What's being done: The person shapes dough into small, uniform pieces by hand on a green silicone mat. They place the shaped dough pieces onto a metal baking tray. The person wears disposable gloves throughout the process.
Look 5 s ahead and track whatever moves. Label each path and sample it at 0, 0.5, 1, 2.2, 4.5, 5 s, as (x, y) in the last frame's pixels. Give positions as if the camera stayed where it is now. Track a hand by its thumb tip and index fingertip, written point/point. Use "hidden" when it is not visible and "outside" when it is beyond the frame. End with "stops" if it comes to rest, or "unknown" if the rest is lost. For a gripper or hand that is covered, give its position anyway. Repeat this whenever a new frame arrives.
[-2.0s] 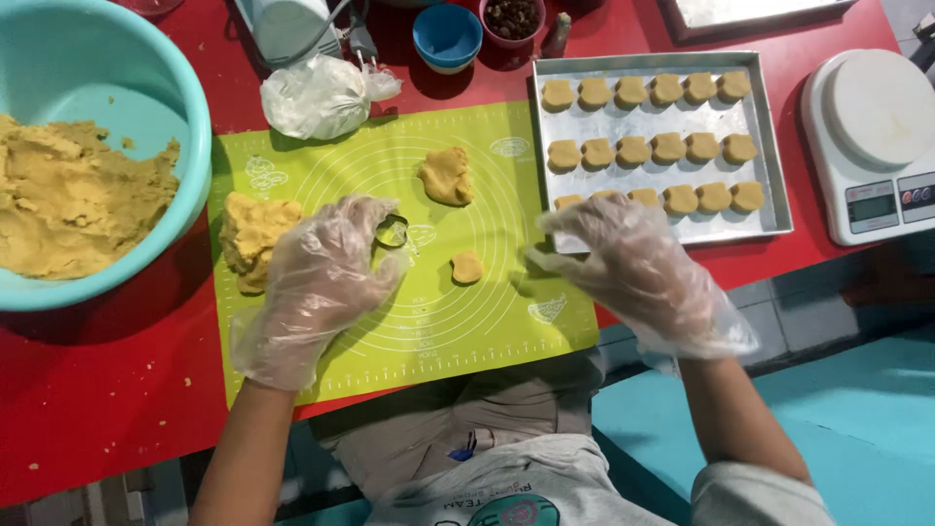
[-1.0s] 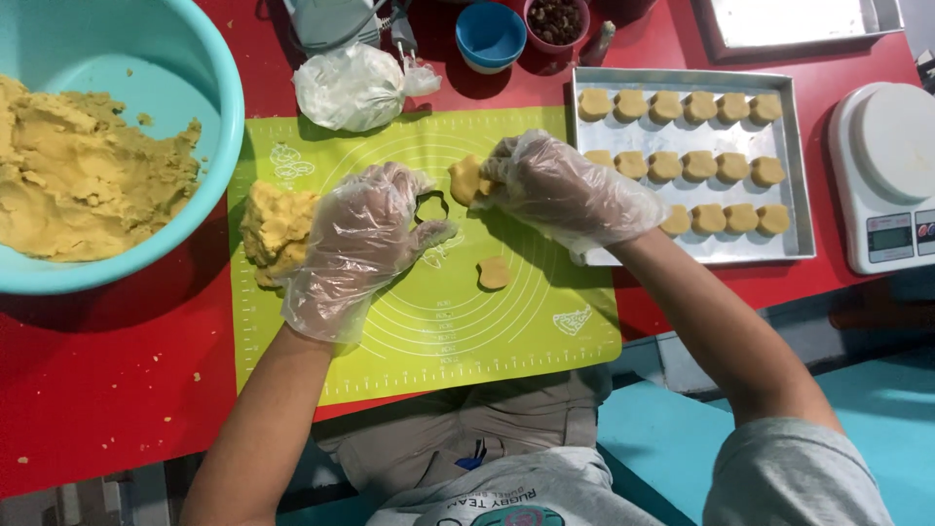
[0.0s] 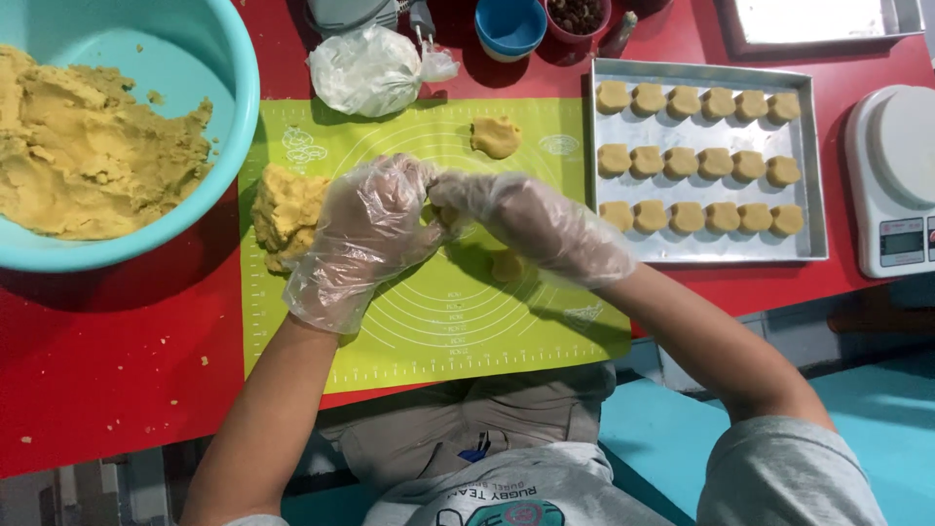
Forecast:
cookie-sized piece of yellow dough: (446, 213) (447, 195) (440, 192) (437, 200) (445, 188) hidden
left hand: (467, 217)/(431, 195) (454, 209)/(421, 200) (458, 201)/(422, 185) (463, 208)/(425, 187) (463, 200)/(423, 120) (469, 214)/(415, 122)
right hand: (465, 209)/(451, 204) (477, 189)/(465, 191) (506, 162)/(491, 143) (445, 271)/(438, 212) (477, 245)/(448, 199) (484, 263)/(483, 228)

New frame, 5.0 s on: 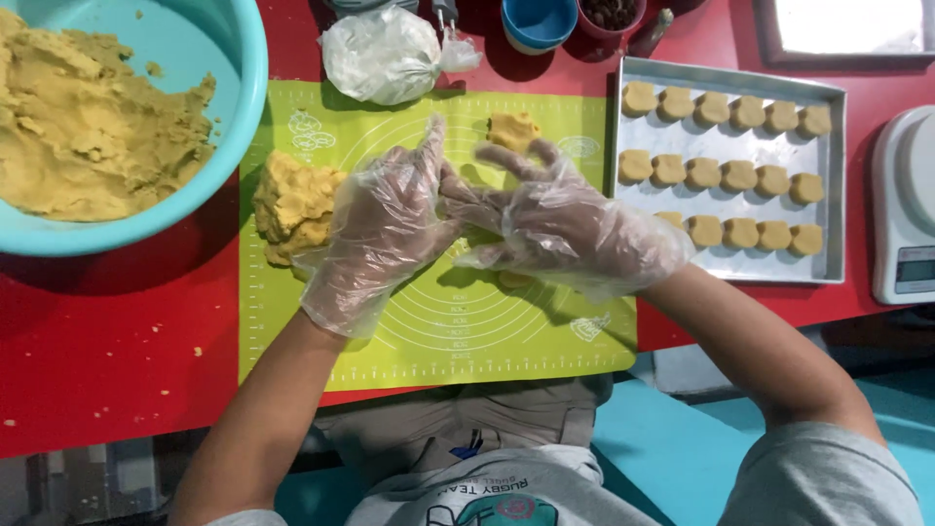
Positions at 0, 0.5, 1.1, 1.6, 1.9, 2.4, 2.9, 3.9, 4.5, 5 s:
left hand: (483, 217)/(434, 118) (474, 213)/(419, 118) (460, 209)/(416, 124) (476, 212)/(413, 120) (477, 217)/(415, 119) (467, 228)/(424, 136) (467, 224)/(431, 144) (484, 222)/(438, 164) (470, 220)/(410, 192) (472, 203)/(437, 188)
right hand: (495, 268)/(496, 230) (476, 259)/(455, 204) (475, 249)/(444, 186) (517, 221)/(454, 165) (474, 263)/(427, 190) (476, 269)/(433, 206) (485, 168)/(480, 116) (481, 207)/(454, 178) (482, 208)/(491, 198) (482, 203)/(485, 215)

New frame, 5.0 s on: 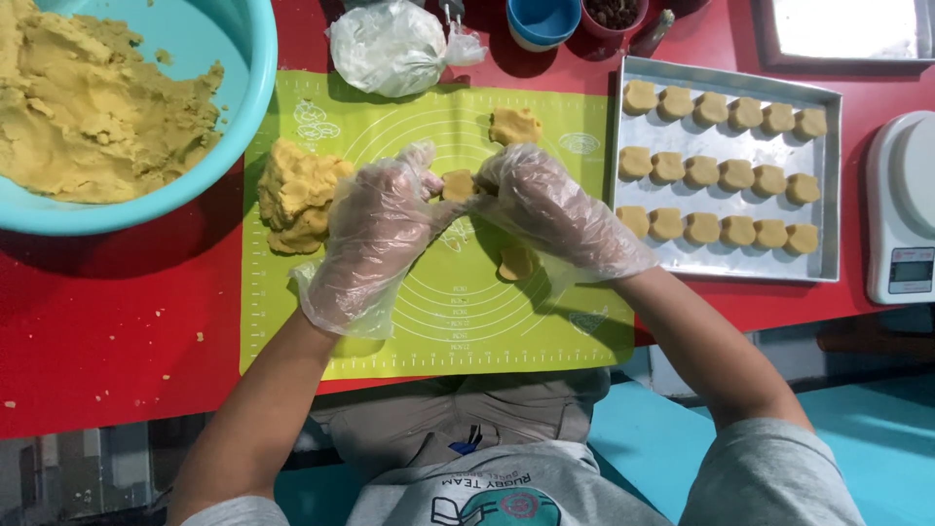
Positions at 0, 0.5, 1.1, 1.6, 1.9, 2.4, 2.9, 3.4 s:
left hand: (474, 194)/(439, 178) (482, 205)/(456, 145) (497, 219)/(456, 162) (482, 210)/(442, 124) (481, 210)/(440, 120) (476, 218)/(435, 121) (478, 225)/(438, 121) (480, 235)/(437, 118)
right hand: (484, 194)/(486, 206) (475, 183)/(469, 176) (493, 194)/(479, 161) (497, 238)/(468, 205) (482, 238)/(455, 209) (501, 250)/(457, 209) (487, 217)/(429, 200) (491, 224)/(435, 167)

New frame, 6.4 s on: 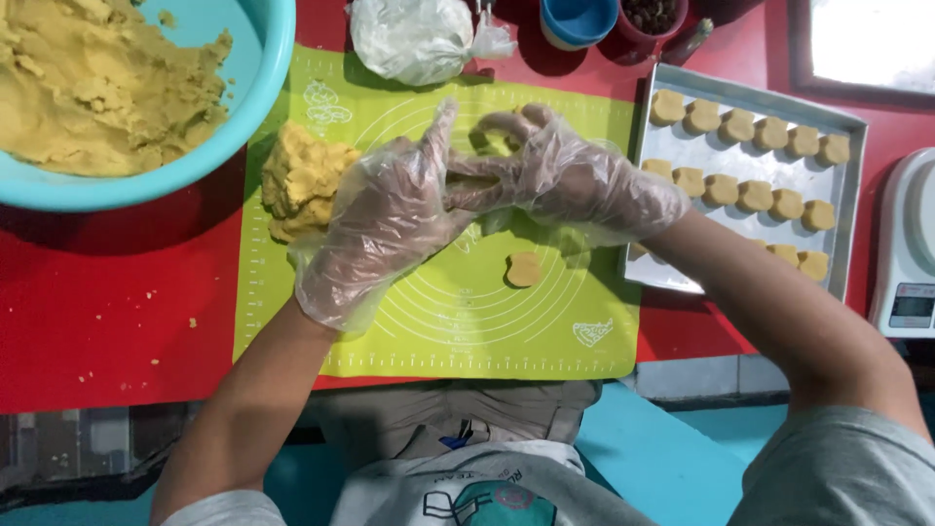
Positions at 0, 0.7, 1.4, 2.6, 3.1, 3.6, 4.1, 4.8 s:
left hand: (488, 211)/(440, 102) (466, 192)/(482, 135) (489, 242)/(456, 117) (484, 208)/(447, 101) (489, 223)/(438, 101) (494, 221)/(446, 96) (496, 208)/(441, 92) (447, 169)/(442, 94)
right hand: (486, 210)/(465, 174) (493, 220)/(462, 171) (491, 217)/(480, 204) (471, 204)/(480, 174) (493, 264)/(447, 172) (496, 281)/(447, 184) (495, 269)/(448, 192) (481, 172)/(459, 165)

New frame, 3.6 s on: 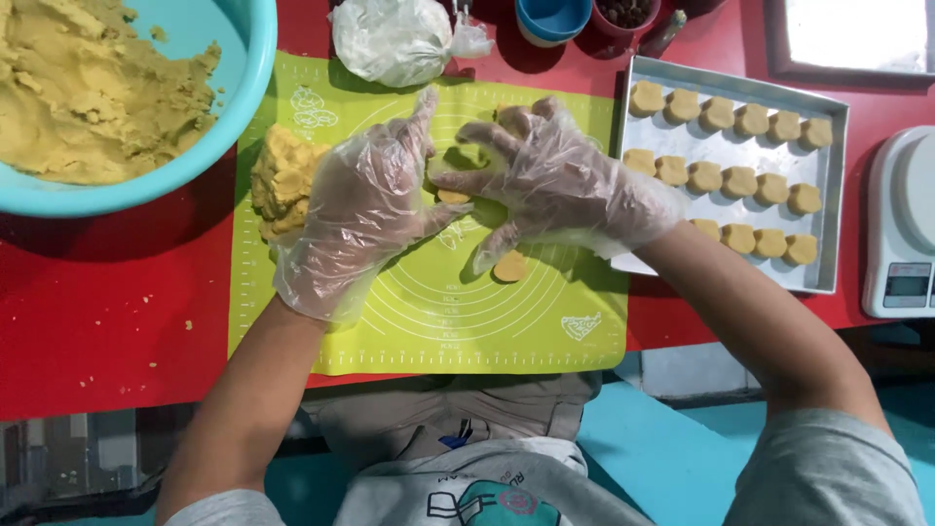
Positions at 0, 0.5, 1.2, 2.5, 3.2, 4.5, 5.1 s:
cookie-sized piece of yellow dough: (453, 191) (454, 185) (455, 176) (457, 185) (453, 182) (439, 183) (438, 180)
left hand: (482, 211)/(426, 88) (483, 197)/(422, 85) (433, 161)/(425, 88) (480, 207)/(431, 95) (490, 219)/(436, 97) (452, 175)/(443, 100) (455, 221)/(439, 118)
right hand: (486, 269)/(435, 177) (485, 258)/(436, 185) (470, 166)/(447, 158) (490, 170)/(499, 142) (485, 182)/(491, 159) (535, 156)/(532, 164) (517, 134)/(527, 134)

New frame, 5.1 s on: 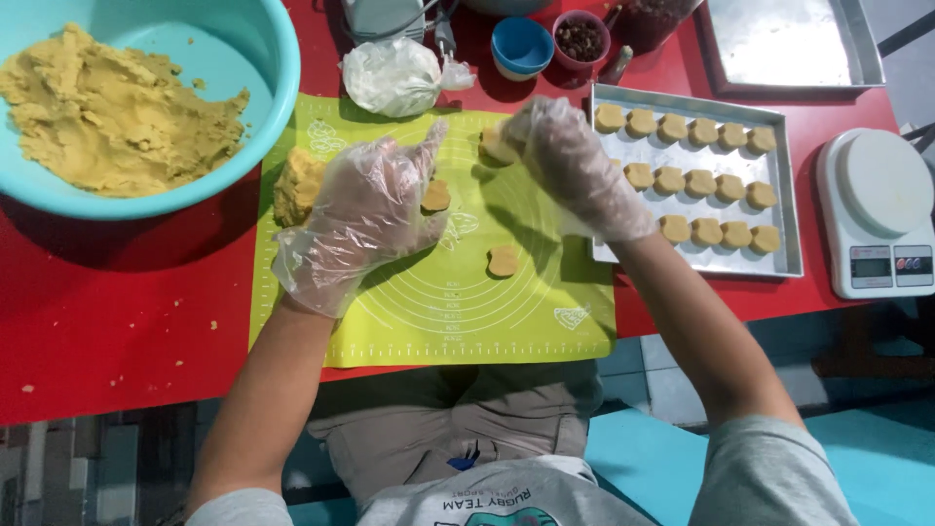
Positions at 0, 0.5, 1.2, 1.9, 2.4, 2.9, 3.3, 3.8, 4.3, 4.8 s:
small lump of yellow dough: (498, 145) (496, 137) (332, 177) hidden hidden hidden hidden hidden hidden hidden
left hand: (450, 222)/(433, 133) (329, 231)/(266, 178) (334, 245)/(285, 197) (346, 241)/(321, 208) (459, 226)/(428, 193) (450, 219)/(407, 157) (451, 214)/(403, 169) (432, 205)/(396, 146) (437, 210)/(400, 146) (462, 215)/(399, 145)
right hand: (500, 152)/(508, 152) (471, 159)/(481, 160) (337, 167)/(345, 149) (589, 350)/(592, 303) (464, 258)/(446, 182) (452, 260)/(422, 191) (457, 260)/(414, 198) (454, 263)/(409, 197) (459, 259)/(417, 206) (454, 205)/(438, 173)

